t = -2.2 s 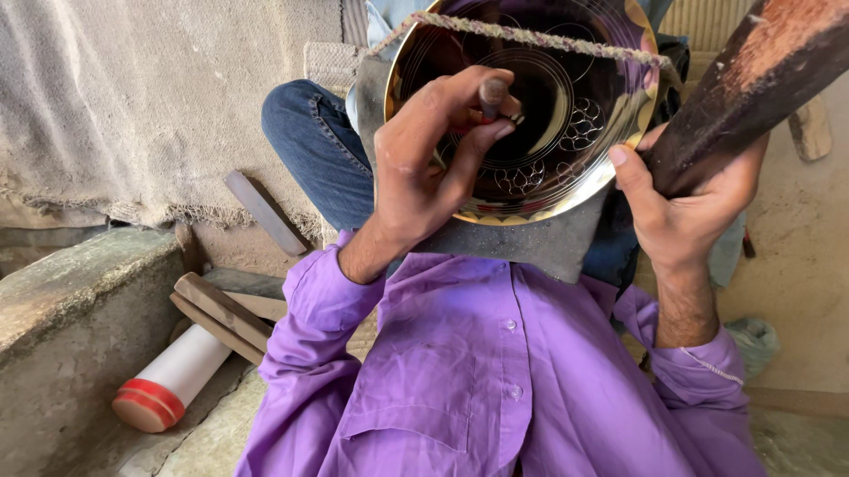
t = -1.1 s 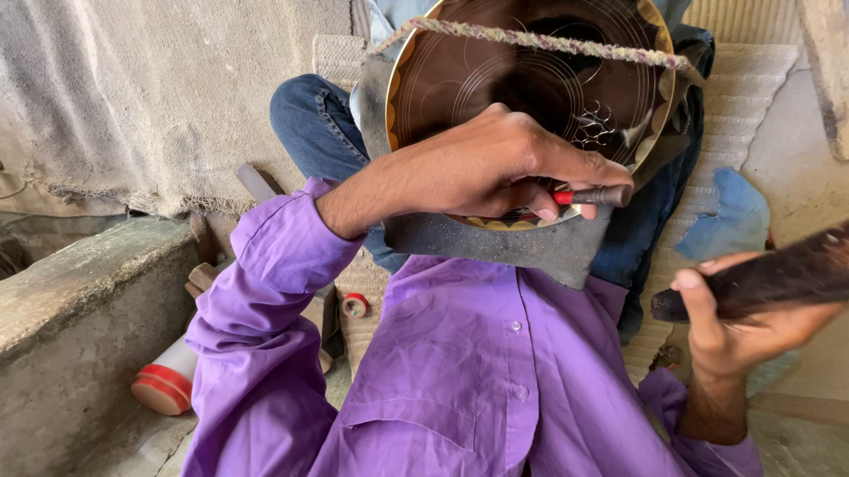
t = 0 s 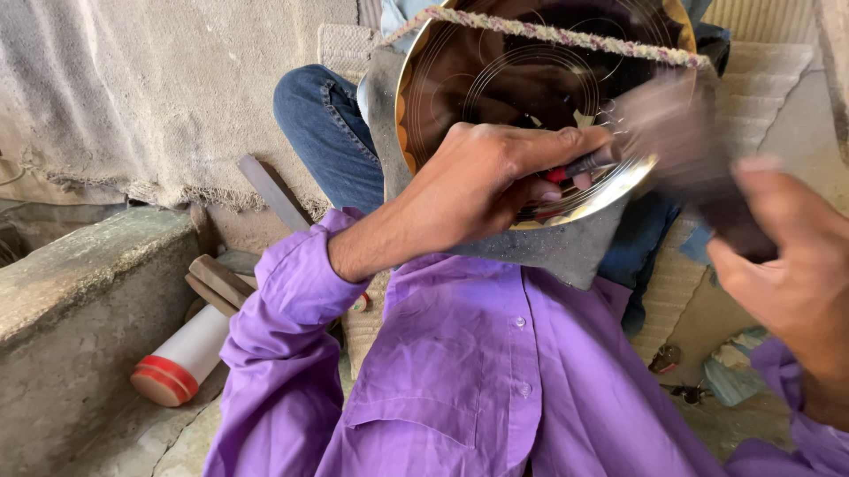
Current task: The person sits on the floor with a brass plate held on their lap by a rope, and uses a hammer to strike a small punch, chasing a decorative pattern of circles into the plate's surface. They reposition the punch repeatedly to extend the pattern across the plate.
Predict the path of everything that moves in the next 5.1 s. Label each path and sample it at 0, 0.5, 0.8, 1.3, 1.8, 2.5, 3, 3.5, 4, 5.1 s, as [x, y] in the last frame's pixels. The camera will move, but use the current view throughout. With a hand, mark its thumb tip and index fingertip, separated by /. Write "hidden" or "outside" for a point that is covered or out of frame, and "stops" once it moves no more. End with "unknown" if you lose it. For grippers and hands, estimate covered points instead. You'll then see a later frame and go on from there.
dark wooden mallet: [696, 166] [679, 130] [662, 105] [615, 86] [608, 108] [637, 127] [649, 134] [708, 181] [664, 217] [647, 126]
metal punch with red band: [577, 166] [546, 144] [466, 154] [451, 173] [472, 166] [505, 158] [501, 149] [573, 176] [570, 199] [476, 156]
left hand: [552, 196]/[605, 126] [527, 172]/[552, 108] [493, 169]/[461, 124] [484, 178]/[436, 154] [495, 178]/[460, 142] [516, 178]/[502, 120] [521, 172]/[513, 108] [533, 207]/[597, 144] [536, 223]/[612, 173] [501, 174]/[470, 132]
right hand: [714, 235]/[769, 145] [740, 198]/[770, 93] [736, 189]/[727, 85] [727, 120]/[696, 45] [754, 112]/[652, 82] [760, 172]/[690, 87] [746, 192]/[701, 96] [684, 239]/[767, 185] [687, 262]/[747, 220] [762, 139]/[684, 75]

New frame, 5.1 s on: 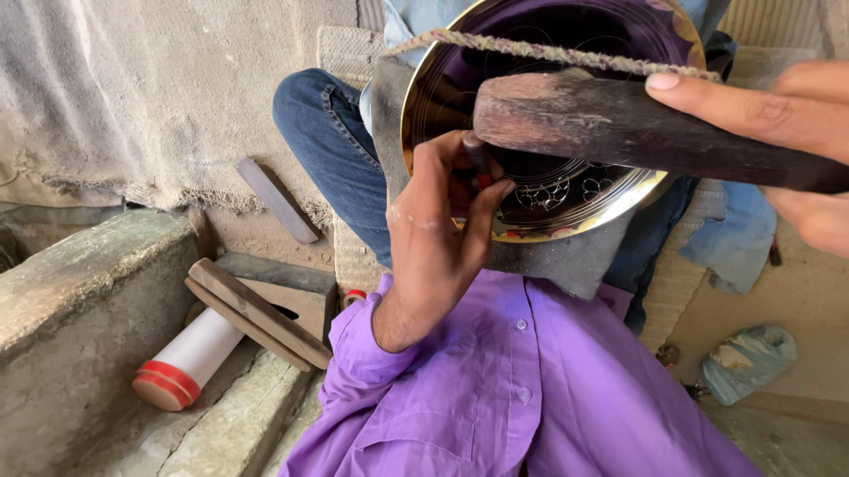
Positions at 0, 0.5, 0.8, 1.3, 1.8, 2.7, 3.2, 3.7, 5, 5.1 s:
dark wooden mallet: [650, 130] [715, 57] [654, 78] [686, 122] [712, 192] [773, 310] [668, 189] [660, 81] [828, 82] [823, 91]
metal punch with red band: [479, 162] [481, 167] [493, 161] [539, 156] [586, 187] [582, 222] [569, 175] [494, 153] [541, 154] [544, 154]
left hand: [504, 180]/[473, 138] [511, 180]/[470, 152] [518, 179]/[485, 138] [544, 188]/[541, 124] [561, 216]/[624, 155] [542, 235]/[619, 212] [538, 202]/[597, 140] [504, 173]/[492, 128] [529, 182]/[541, 128] [528, 181]/[542, 126]
right hand: [766, 144]/[689, 81] [773, 137]/[717, 72] [722, 150]/[668, 59] [773, 193]/[745, 106] [698, 266]/[756, 187] [672, 291]/[771, 288] [689, 245]/[759, 191] [768, 165]/[699, 87] [771, 170]/[798, 148] unknown

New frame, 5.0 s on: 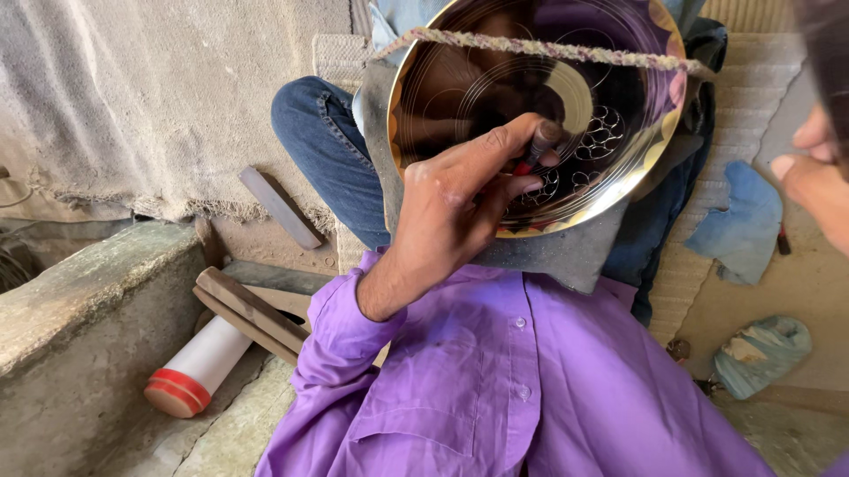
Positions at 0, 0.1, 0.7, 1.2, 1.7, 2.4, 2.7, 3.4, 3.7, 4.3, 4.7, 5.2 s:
dark wooden mallet: [829, 66] [824, 75] [785, 142] [784, 131] [773, 47] [805, 136] [819, 161] [661, 101] [723, 63] [639, 89] [687, 61] [747, 103]
metal punch with red band: [536, 150] [539, 150] [446, 152] [523, 87] [488, 112] [546, 121] [549, 125] [532, 136] [513, 129] [486, 147] [520, 125] [553, 134]
left hand: [525, 178]/[534, 124] [524, 177]/[535, 122] [490, 159]/[493, 143] [516, 105]/[527, 61] [507, 123]/[501, 87] [538, 149]/[546, 87] [539, 157]/[548, 87] [527, 153]/[534, 105] [514, 150]/[507, 104] [503, 156]/[468, 114] [520, 144]/[510, 99] [536, 166]/[558, 102]

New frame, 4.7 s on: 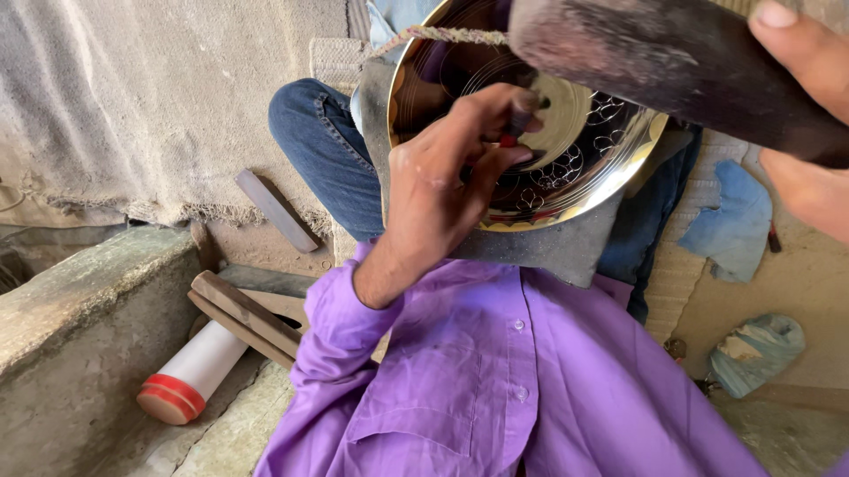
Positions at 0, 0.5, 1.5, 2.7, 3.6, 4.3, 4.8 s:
dark wooden mallet: [677, 64] [735, 105] [765, 234] [748, 122] [647, 54] [647, 94] [778, 132]
metal punch with red band: [516, 125] [548, 132] [569, 182] [525, 136] [480, 134] [499, 137] [572, 160]
left hand: [516, 143]/[505, 98] [532, 165]/[552, 101] [533, 197]/[608, 160] [510, 151]/[530, 104] [500, 152]/[465, 118] [513, 154]/[492, 104] [546, 186]/[586, 132]
right hand: [774, 128]/[749, 77] [740, 201]/[764, 173] [663, 248]/[776, 212] [702, 202]/[739, 125] [749, 132]/[696, 60] [728, 128]/[726, 82] [725, 224]/[750, 198]

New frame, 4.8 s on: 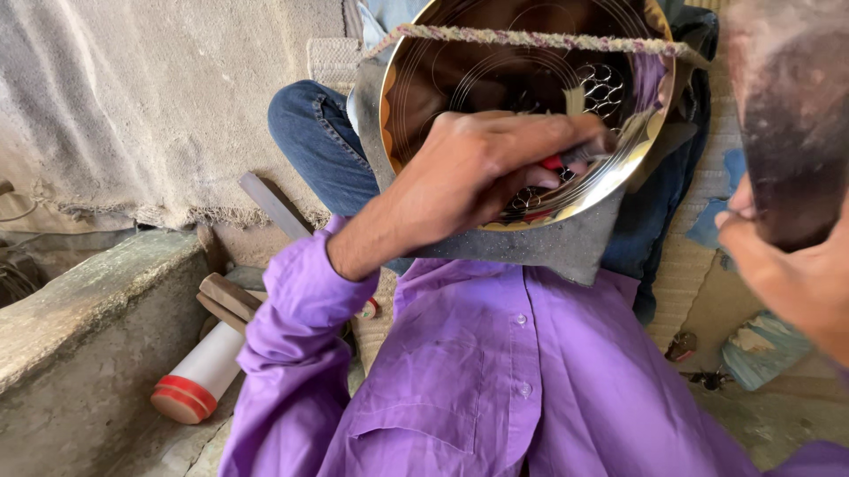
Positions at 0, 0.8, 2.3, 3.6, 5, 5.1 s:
dark wooden mallet: [789, 119] [693, 214] [649, 58] [682, 166] [742, 208] [745, 205]
metal punch with red band: [573, 155] [579, 175] [468, 139] [564, 162] [583, 128] [591, 145]
left hand: [547, 182]/[587, 126] [546, 191]/[612, 166] [489, 156]/[456, 112] [543, 192]/[590, 127] [556, 161]/[609, 94] [561, 171]/[614, 111]
right hand: [735, 215]/[760, 188] [661, 241]/[742, 219] [743, 139]/[702, 60] [716, 224]/[757, 175] [633, 241]/[721, 217] [640, 249]/[739, 225]

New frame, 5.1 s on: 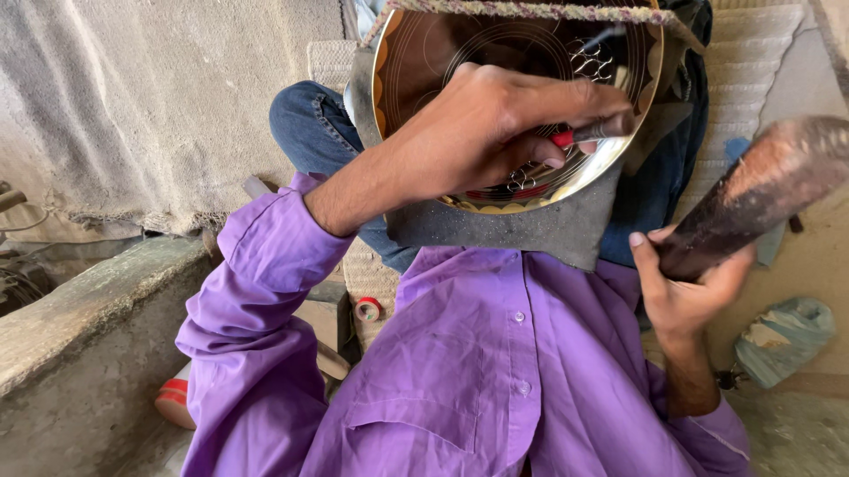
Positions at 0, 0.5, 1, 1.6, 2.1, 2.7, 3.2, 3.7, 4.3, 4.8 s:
dark wooden mallet: [749, 196] [788, 246] [688, 132] [649, 62] [732, 63] [705, 138] [665, 245] [712, 196] [695, 139] [715, 74]
metal punch with red band: [588, 133] [594, 151] [571, 127] [507, 117] [543, 108] [586, 144] [589, 211] [588, 179] [574, 146] [509, 121]
left hand: [559, 161]/[608, 96] [563, 171]/[626, 124] [549, 150]/[592, 88] [516, 135]/[499, 79] [540, 138]/[536, 79] [564, 170]/[605, 110] [558, 223]/[638, 208] [545, 192]/[632, 161] [546, 170]/[601, 106] [511, 151]/[504, 101]
right hand: [645, 245]/[745, 217] [709, 252]/outside [717, 202]/[769, 135] [720, 129]/[698, 76] [768, 159]/[762, 125] [733, 212]/[790, 160] [648, 259]/[710, 249] [676, 238]/[761, 212] [717, 212]/[753, 183] [728, 157]/[714, 91]

